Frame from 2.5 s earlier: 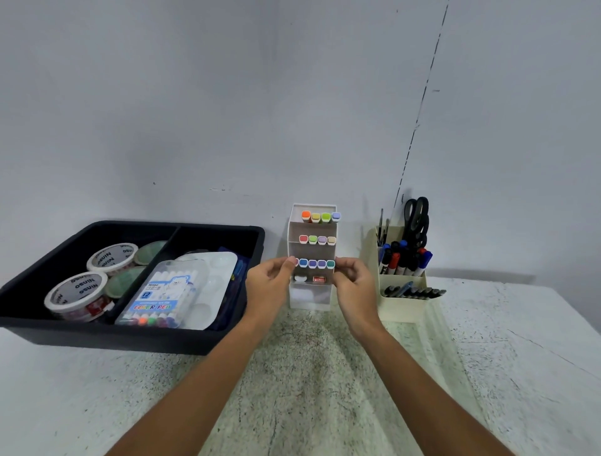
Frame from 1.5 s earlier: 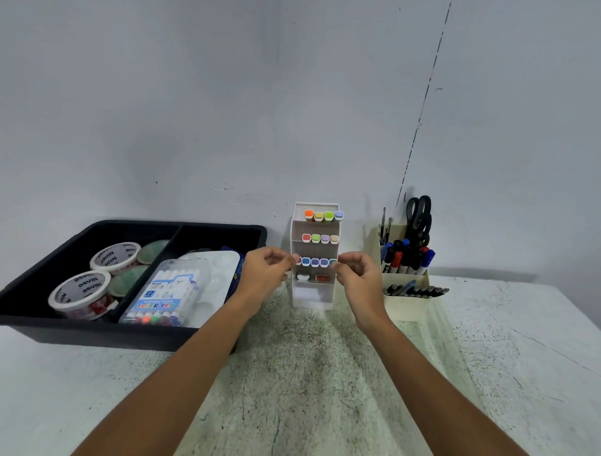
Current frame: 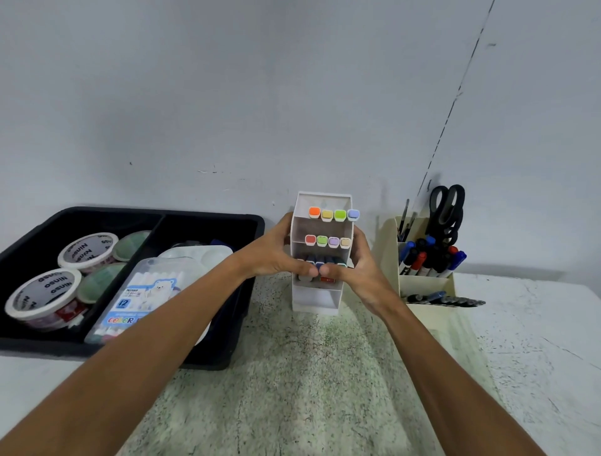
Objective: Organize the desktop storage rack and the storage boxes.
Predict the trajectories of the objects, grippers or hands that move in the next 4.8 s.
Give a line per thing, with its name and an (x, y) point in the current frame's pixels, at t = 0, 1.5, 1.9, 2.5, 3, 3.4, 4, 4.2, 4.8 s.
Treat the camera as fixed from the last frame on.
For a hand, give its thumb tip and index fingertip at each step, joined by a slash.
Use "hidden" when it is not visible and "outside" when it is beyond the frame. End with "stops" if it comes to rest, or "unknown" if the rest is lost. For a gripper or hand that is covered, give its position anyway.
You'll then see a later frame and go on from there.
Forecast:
left hand: (317, 274)/(314, 224) (313, 268)/(310, 239) (313, 268)/(310, 243) (309, 277)/(292, 252) (391, 314)/(385, 290) (437, 314)/(432, 275) (433, 308)/(437, 277) (429, 303)/(437, 283) (425, 306)/(430, 282)
right hand: (316, 272)/(334, 225) (327, 268)/(333, 238) (326, 263)/(332, 239) (330, 271)/(338, 249) (455, 257)/(451, 238) (466, 326)/(450, 289) (437, 310)/(433, 284) (435, 306)/(430, 286) (436, 309)/(437, 279)

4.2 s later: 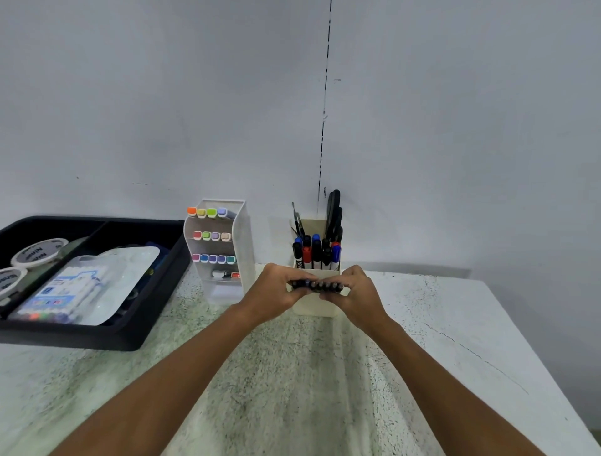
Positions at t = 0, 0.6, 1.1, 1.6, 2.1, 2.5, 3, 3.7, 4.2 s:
left hand: (309, 289)/(316, 272) (307, 293)/(313, 272) (299, 242)/(293, 227) (269, 197)/(274, 204) (270, 191)/(277, 201) (270, 194)/(278, 202) (276, 244)/(283, 240) (291, 256)/(304, 237) (295, 298)/(301, 271)
right hand: (320, 294)/(318, 277) (320, 296)/(318, 269) (333, 242)/(330, 232) (303, 183)/(309, 216) (299, 181)/(296, 212) (296, 184)/(292, 212) (348, 208)/(338, 207) (355, 261)/(332, 242) (350, 300)/(335, 275)

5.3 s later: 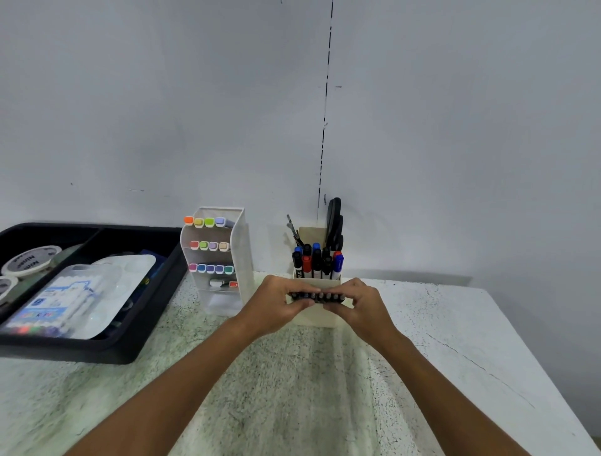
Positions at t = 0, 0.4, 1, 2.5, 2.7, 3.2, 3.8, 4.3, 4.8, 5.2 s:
cream pen holder: (316, 283) (316, 283) (317, 283) (346, 290) stops
large black scissors: (333, 222) (333, 222) (333, 222) (333, 222) (333, 222) (366, 220) (374, 224) (371, 225) (367, 225) (366, 224)
bunch of black pens: (316, 297) (317, 297) (351, 307) stops
left hand: (312, 300)/(320, 285) (311, 305)/(317, 282) (318, 318)/(298, 269) (328, 278)/(310, 243) (345, 201)/(335, 186) (378, 210)/(364, 209) (382, 226)/(375, 216) (384, 224)/(375, 208) (381, 225)/(370, 202) (384, 221)/(368, 200)
right hand: (324, 306)/(320, 292) (325, 312)/(323, 287) (310, 315)/(329, 272) (378, 199)/(374, 198) (369, 215)/(368, 204) (368, 236)/(365, 219) (370, 237)/(368, 228) stops

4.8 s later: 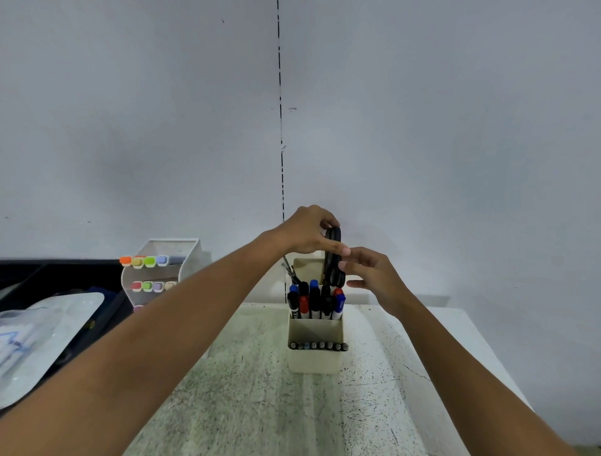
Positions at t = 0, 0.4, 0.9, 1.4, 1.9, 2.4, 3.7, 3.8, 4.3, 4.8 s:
white tiered marker rack: (161, 279) (161, 279) (161, 279) (161, 279) (161, 279) (161, 279) (161, 279) (161, 279) (162, 304) (201, 308)
left hand: (349, 251)/(338, 226) (351, 248)/(336, 224) (295, 262)/(295, 231) (294, 280)/(301, 270) (294, 269)/(298, 269) (296, 270)/(298, 266) (295, 364)/(287, 330) (267, 368)/(252, 342) (216, 350)/(143, 320) (245, 356)/(178, 325)
right hand: (339, 263)/(337, 255) (341, 263)/(339, 254) (350, 254)/(348, 246) (347, 278)/(344, 267) (347, 284)/(345, 275) (346, 286)/(344, 278) (325, 368)/(336, 322) (318, 370)/(336, 322) (302, 380)/(325, 324) (308, 377)/(330, 321)

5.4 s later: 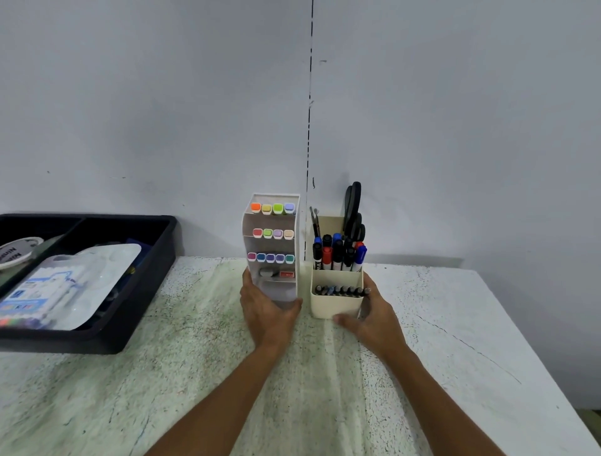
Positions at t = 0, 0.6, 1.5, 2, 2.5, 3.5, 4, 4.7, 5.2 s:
left hand: (302, 298)/(245, 268) (302, 293)/(245, 263) (246, 244)/(226, 206) (251, 176)/(264, 208) (258, 166)/(274, 195) (263, 255)/(254, 232) (262, 249)/(253, 233) (149, 313)/(152, 265) outside
right hand: (331, 319)/(351, 272) (329, 318)/(349, 272) (371, 242)/(361, 222) (284, 210)/(280, 194) (286, 207)/(281, 201) (285, 255)/(294, 258) (282, 254)/(295, 255) (168, 314)/(181, 270) (34, 329)/(97, 269)

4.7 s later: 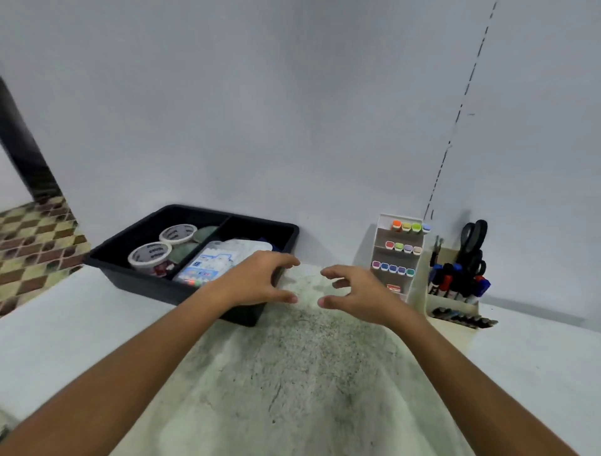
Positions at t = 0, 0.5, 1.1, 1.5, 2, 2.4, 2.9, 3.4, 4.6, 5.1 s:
black divided storage tray: (195, 261) (195, 261) (196, 261) (197, 260) (220, 268) (244, 273) (254, 276) (253, 276) (249, 269) (249, 269)
left hand: (299, 296)/(299, 260) (158, 265)/(168, 233) (114, 264)/(122, 238) (121, 267)/(121, 239) (145, 279)/(142, 247) (168, 286)/(167, 253) (178, 287)/(177, 257) (182, 285)/(179, 258) (294, 308)/(309, 277) (299, 304)/(310, 278)
right hand: (316, 301)/(320, 268) (215, 291)/(252, 256) (208, 294)/(260, 268) (215, 292)/(261, 274) (247, 303)/(291, 285) (281, 316)/(324, 294) (296, 321)/(338, 299) (292, 318)/(337, 292) (309, 298)/(321, 286) (310, 299)/(319, 288)

